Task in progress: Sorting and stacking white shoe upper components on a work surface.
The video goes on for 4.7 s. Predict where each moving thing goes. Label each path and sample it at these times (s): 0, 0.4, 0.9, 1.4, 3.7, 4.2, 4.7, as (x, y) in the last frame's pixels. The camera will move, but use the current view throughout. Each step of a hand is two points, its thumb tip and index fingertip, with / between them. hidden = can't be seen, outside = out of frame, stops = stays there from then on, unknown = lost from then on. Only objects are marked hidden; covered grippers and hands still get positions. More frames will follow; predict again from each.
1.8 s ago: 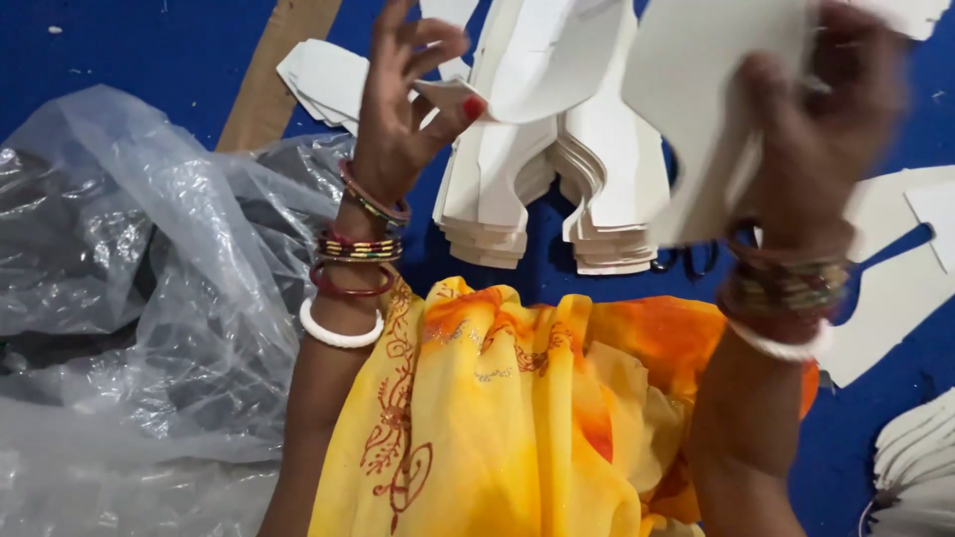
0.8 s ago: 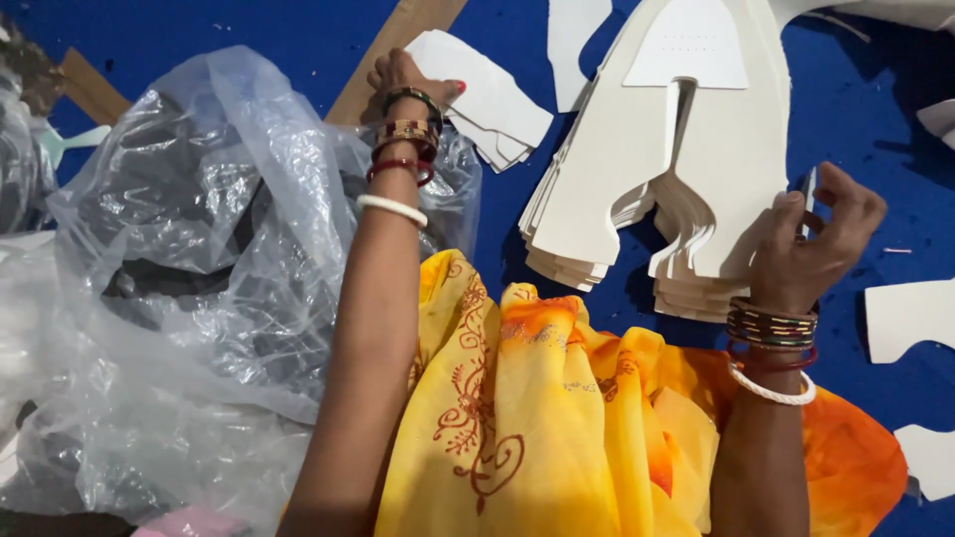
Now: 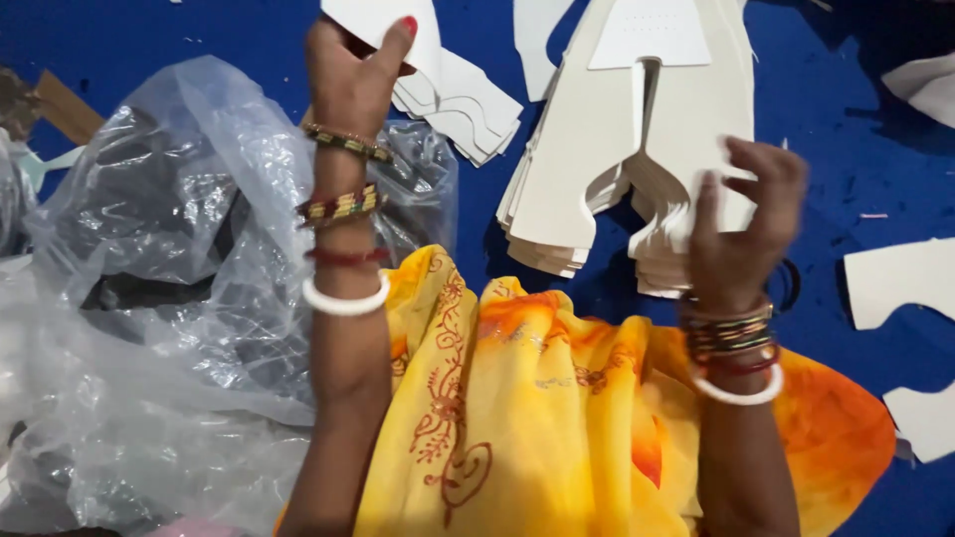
white curved side panel: (391, 27) (738, 113) (678, 116) (672, 114) (672, 129) (689, 79) (689, 79)
left hand: (420, 26)/(399, 13) (647, 153)/(639, 70) (608, 65)/(638, 31) (610, 62)/(645, 43) unknown
right hand: (702, 178)/(721, 151) (730, 161)/(751, 132) (696, 129)/(710, 103) (694, 132)/(714, 100) (679, 190)/(683, 162) (618, 149)/(677, 86) (627, 136)/(691, 70)

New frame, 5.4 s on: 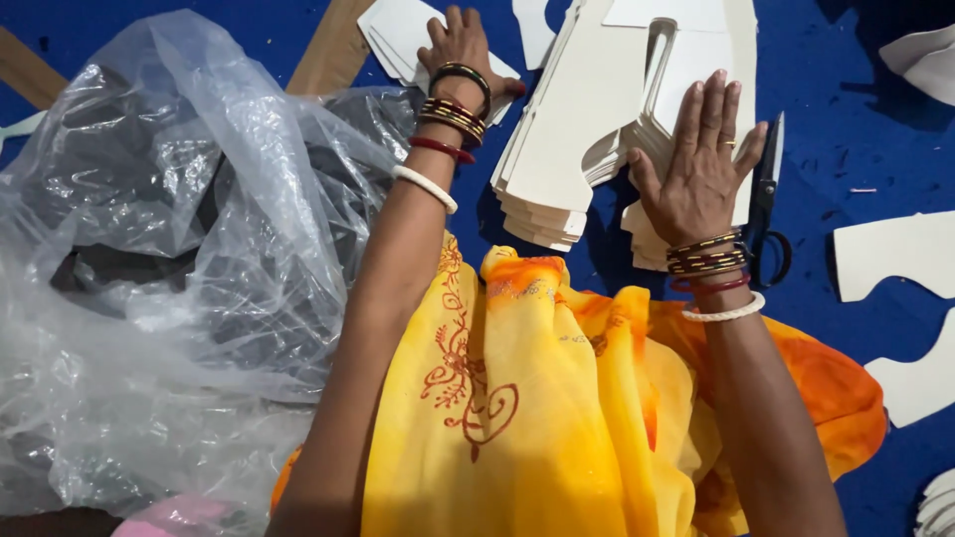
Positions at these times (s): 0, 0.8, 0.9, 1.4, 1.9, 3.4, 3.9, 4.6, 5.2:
white curved side panel: (425, 37) (484, 35) (642, 124) (597, 132) (586, 103) (576, 105) (575, 110) (561, 118) (582, 94)
left hand: (522, 80)/(471, 10) (440, 36)/(444, 31) (599, 163)/(613, 147) (570, 132)/(565, 97) (569, 93)/(556, 46) (579, 97)/(568, 43) (586, 103)/(577, 56) (551, 192)/(552, 167) (663, 119)/(644, 37)
right hand: (631, 151)/(696, 85) (665, 136)/(600, 142) (685, 156)/(592, 141) (649, 148)/(667, 118) (646, 103)/(680, 55) (648, 104)/(682, 56) (619, 98)/(633, 41) (617, 96)/(628, 54) (623, 89)/(647, 30)

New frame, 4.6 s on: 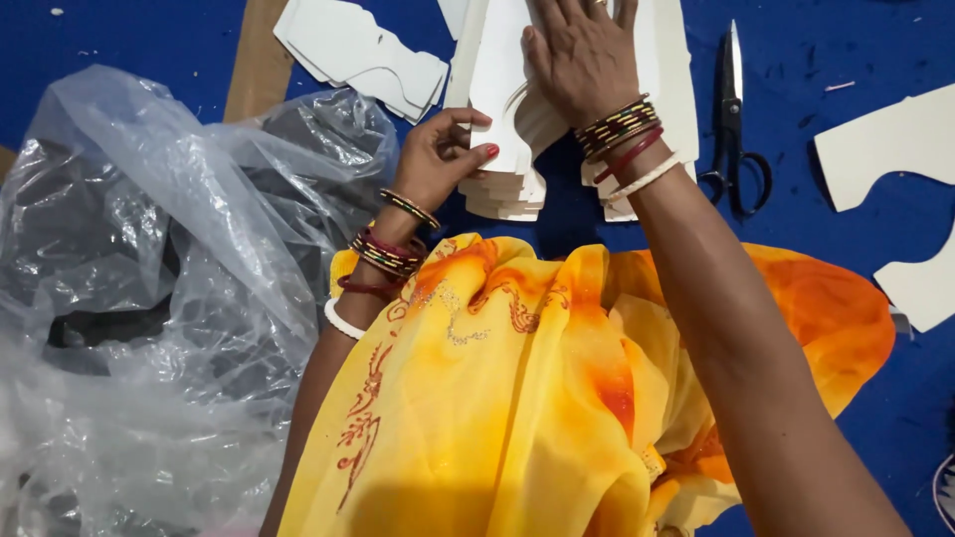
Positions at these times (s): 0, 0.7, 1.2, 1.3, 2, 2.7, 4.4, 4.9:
white curved side panel: (500, 67) (521, 34) (521, 34) (521, 34) (521, 34) hidden hidden hidden
cream U-shaped shoe upper: (903, 164) (903, 164) (903, 164) outside (795, 83) (490, 20) outside outside
left hand: (493, 151)/(489, 124) (588, 42)/outside (610, 62)/outside (610, 52)/outside outside (437, 112)/(417, 67) unknown
right hand: (536, 29)/outside (539, 20)/outside outside outside outside (607, 82)/(618, 34) (684, 177)/(675, 118) (865, 338)/(874, 241)

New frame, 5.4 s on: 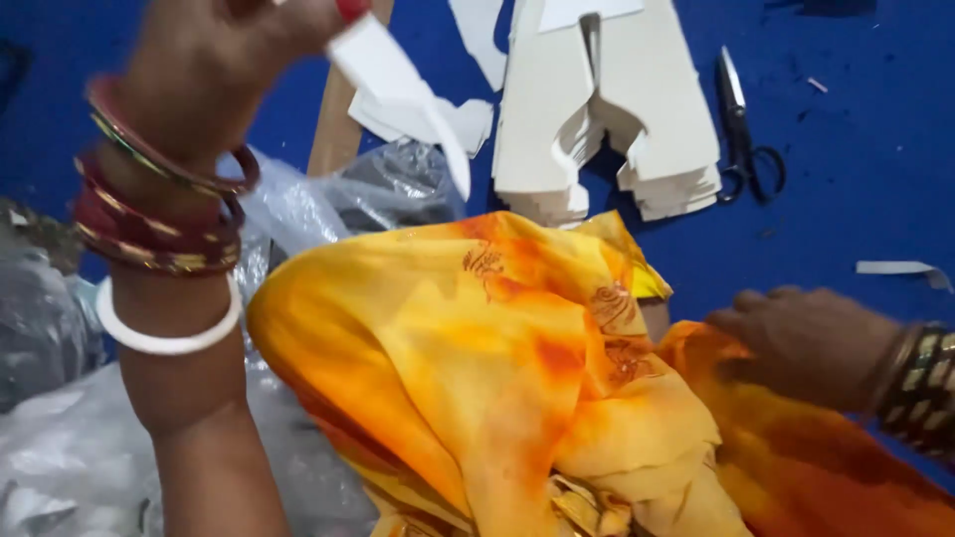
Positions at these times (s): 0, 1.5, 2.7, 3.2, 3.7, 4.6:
white curved side panel: (391, 82) (407, 208) (479, 140) (657, 115) (587, 116) (559, 145)
left hand: (338, 44)/(355, 14) (413, 232)/(399, 144) (477, 132)/(476, 79) (579, 270)/(570, 234) (565, 208)/(551, 180) (544, 167)/(526, 104)
right hand: (728, 374)/(719, 330) (673, 302)/(650, 242) (510, 231)/(519, 154) (652, 154)/(669, 124) (595, 171)/(605, 116) (611, 116)/(614, 77)

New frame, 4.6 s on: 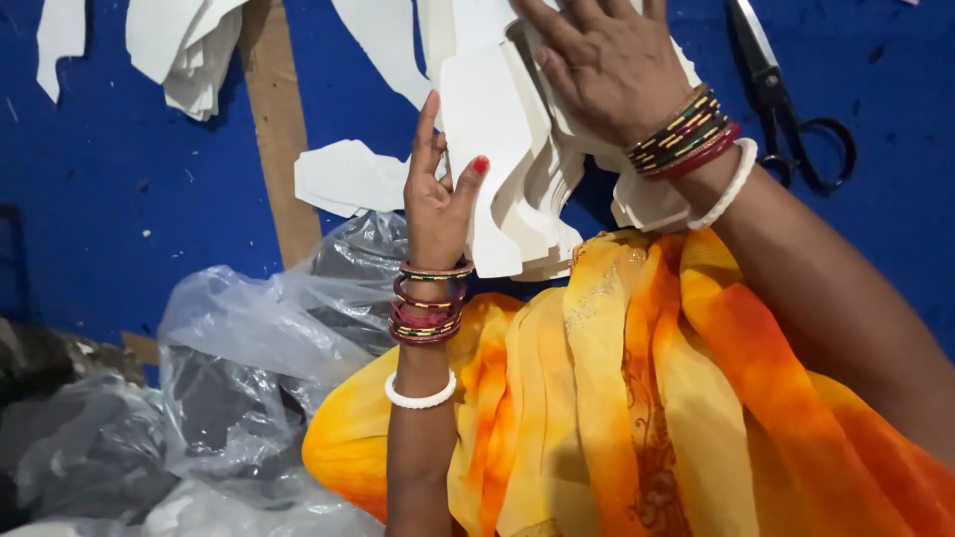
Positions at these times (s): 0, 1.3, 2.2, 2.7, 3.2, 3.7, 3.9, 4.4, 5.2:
white curved side panel: (489, 142) (505, 136) (506, 143) (496, 138) (492, 131) (509, 102) stops
white curved side panel: (380, 33) (380, 33) (380, 33) (380, 33) (380, 33) (380, 33) (380, 33) (380, 33) outside
left hand: (491, 162)/(434, 97) (507, 158)/(451, 94) (508, 160)/(455, 98) (505, 234)/(488, 196) (509, 230)/(489, 203) (547, 142)/(461, 91) (583, 167)/(475, 117) (398, 47)/(346, 40) (489, 140)/(419, 58)
right hand: (546, 49)/outside (555, 56)/(545, 21) (522, 83)/(501, 35) unknown

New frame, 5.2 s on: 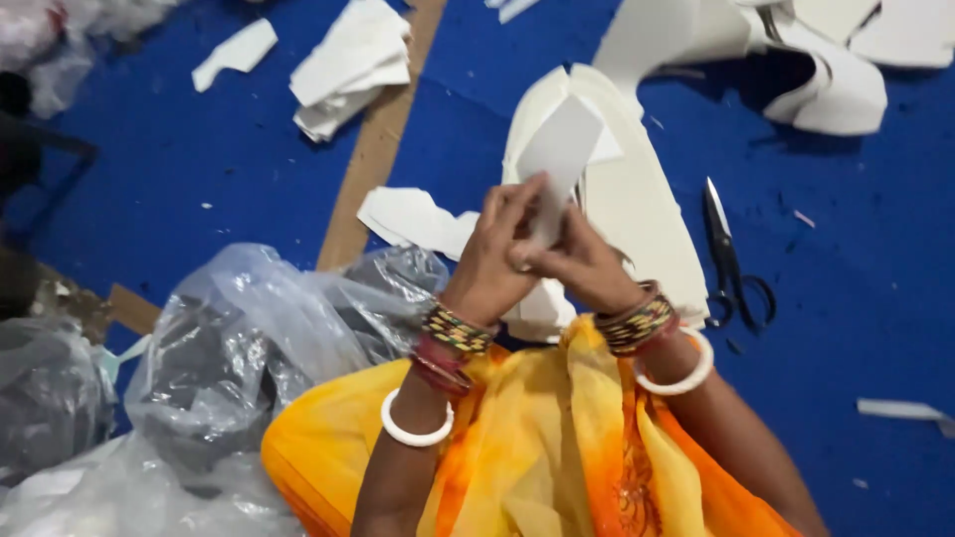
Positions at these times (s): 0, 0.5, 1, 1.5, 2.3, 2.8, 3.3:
white curved side panel: (558, 157) (658, 217) (627, 212) (621, 209) (615, 204) stops
left hand: (542, 240)/(522, 180) (560, 245)/(516, 185) (560, 201)/(552, 158) (549, 188)/(578, 147) (554, 190)/(586, 153) (564, 196)/(583, 153) (574, 193)/(581, 150)
right hand: (533, 244)/(537, 191) (666, 222)/(662, 204) (637, 217)/(653, 184) (636, 214)/(653, 180) stops

